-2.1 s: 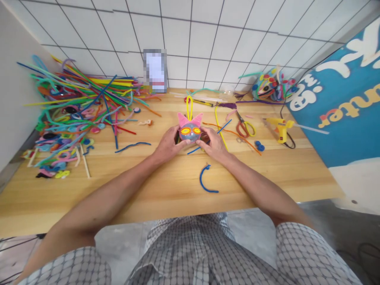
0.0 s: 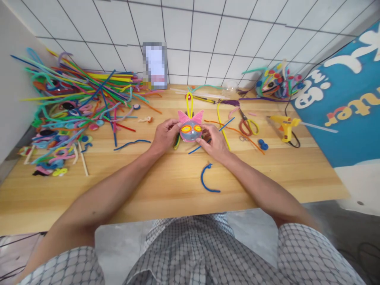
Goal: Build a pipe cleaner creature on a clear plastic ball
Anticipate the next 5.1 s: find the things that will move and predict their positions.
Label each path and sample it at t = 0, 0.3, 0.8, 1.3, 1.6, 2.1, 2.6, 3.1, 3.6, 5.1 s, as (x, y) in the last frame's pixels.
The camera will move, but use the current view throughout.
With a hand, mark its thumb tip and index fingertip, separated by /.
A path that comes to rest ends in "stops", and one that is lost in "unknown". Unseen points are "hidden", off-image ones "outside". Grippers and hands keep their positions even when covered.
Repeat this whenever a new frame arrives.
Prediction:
long straight blue pipe cleaner: (220, 130) (220, 130) (220, 130) (220, 130) (211, 138) (215, 138) (232, 130) (222, 107) (197, 136) (244, 146)
left hand: (183, 123)/(182, 127) (184, 123)/(182, 128) (182, 123)/(181, 125) (192, 139)/(188, 123) (188, 134)/(184, 122) (193, 148)/(191, 148) (194, 145)/(191, 151) (193, 138)/(185, 149) (183, 134)/(187, 144) (200, 137)/(189, 124)
right hand: (195, 140)/(197, 127) (195, 140)/(197, 127) (195, 139)/(198, 126) (207, 141)/(203, 141) (201, 144)/(199, 146) (201, 141)/(198, 143) (192, 147)/(191, 141) (195, 133)/(203, 136) (194, 144)/(195, 147) (206, 125)/(203, 125)

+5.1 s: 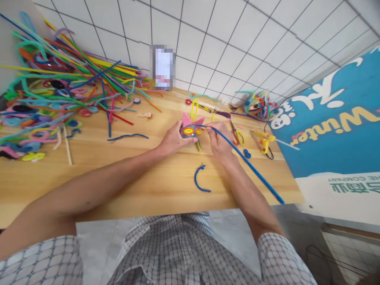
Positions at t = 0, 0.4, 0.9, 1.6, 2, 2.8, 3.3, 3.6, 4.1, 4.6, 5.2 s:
long straight blue pipe cleaner: (236, 150) (244, 147) (246, 143) (237, 155) (254, 141) (243, 145) (249, 121) (243, 139) (252, 135) (253, 139) (250, 138)
right hand: (207, 128)/(203, 127) (205, 128)/(202, 130) (204, 129)/(199, 133) (199, 129)/(195, 130) (198, 134)/(195, 136) (198, 134)/(196, 136) stops

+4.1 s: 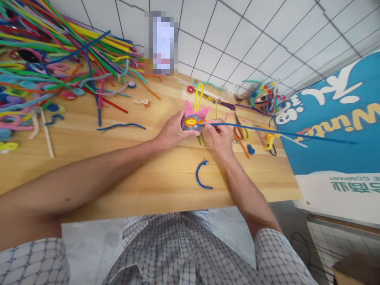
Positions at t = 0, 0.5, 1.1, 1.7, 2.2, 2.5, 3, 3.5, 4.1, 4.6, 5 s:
long straight blue pipe cleaner: (262, 130) (264, 135) (260, 134) (271, 116) (266, 86) (282, 100) (297, 176) (285, 210) (280, 200) (246, 185) (228, 147)
left hand: (199, 134)/(189, 123) (198, 134)/(189, 122) (198, 134)/(188, 123) (184, 112)/(176, 103) (194, 127)/(189, 124) (199, 135)/(194, 142) (223, 180)/(214, 182) (212, 201)/(200, 203) (214, 196)/(209, 202) unknown
right hand: (204, 124)/(200, 126) (204, 125)/(200, 126) (204, 124)/(200, 126) (224, 112)/(215, 119) (212, 121)/(207, 134) (221, 125)/(209, 130) (229, 171)/(223, 171) (246, 195)/(237, 193) (237, 207)/(234, 198) (213, 181)/(208, 184) (210, 144)/(207, 147)

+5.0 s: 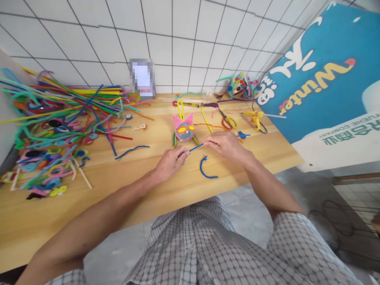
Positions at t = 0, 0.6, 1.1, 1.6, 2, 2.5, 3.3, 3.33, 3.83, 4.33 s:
long straight blue pipe cleaner: (216, 140) (214, 138) (211, 142) (210, 142) (210, 141) (211, 147) (213, 140) stops
left hand: (187, 153)/(185, 159) (185, 146)/(182, 147) (186, 154)/(183, 159) (184, 155)/(182, 160) (184, 156)/(182, 161) (184, 155)/(179, 161) (188, 140)/(179, 131) (188, 140)/(179, 131) (185, 141)/(176, 132) (187, 145)/(177, 133)
right hand: (203, 143)/(202, 145) (203, 138)/(201, 142) (199, 145)/(196, 147) (195, 148)/(194, 151) (201, 144)/(200, 147) (194, 149)/(193, 153) (189, 135)/(187, 130) (189, 135)/(187, 130) (247, 121)/(250, 121) (249, 116)/(249, 117)

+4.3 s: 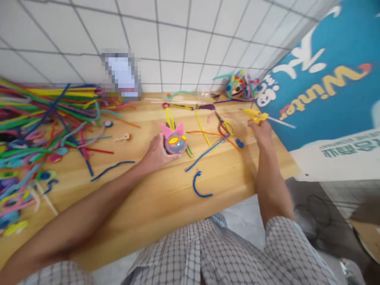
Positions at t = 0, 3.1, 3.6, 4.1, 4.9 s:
clear ball creature with pink ears: (175, 142) (172, 142) (170, 143) (168, 145) (167, 146)
yellow hot glue gun: (256, 116) (207, 139) (205, 147) (199, 151) (200, 152)
left hand: (178, 155)/(166, 142) (175, 139)/(171, 148) unknown
right hand: (246, 121)/(246, 122) (199, 142)/(202, 138) (200, 145)/(202, 140) (197, 146)/(197, 146) (199, 147)/(197, 146)

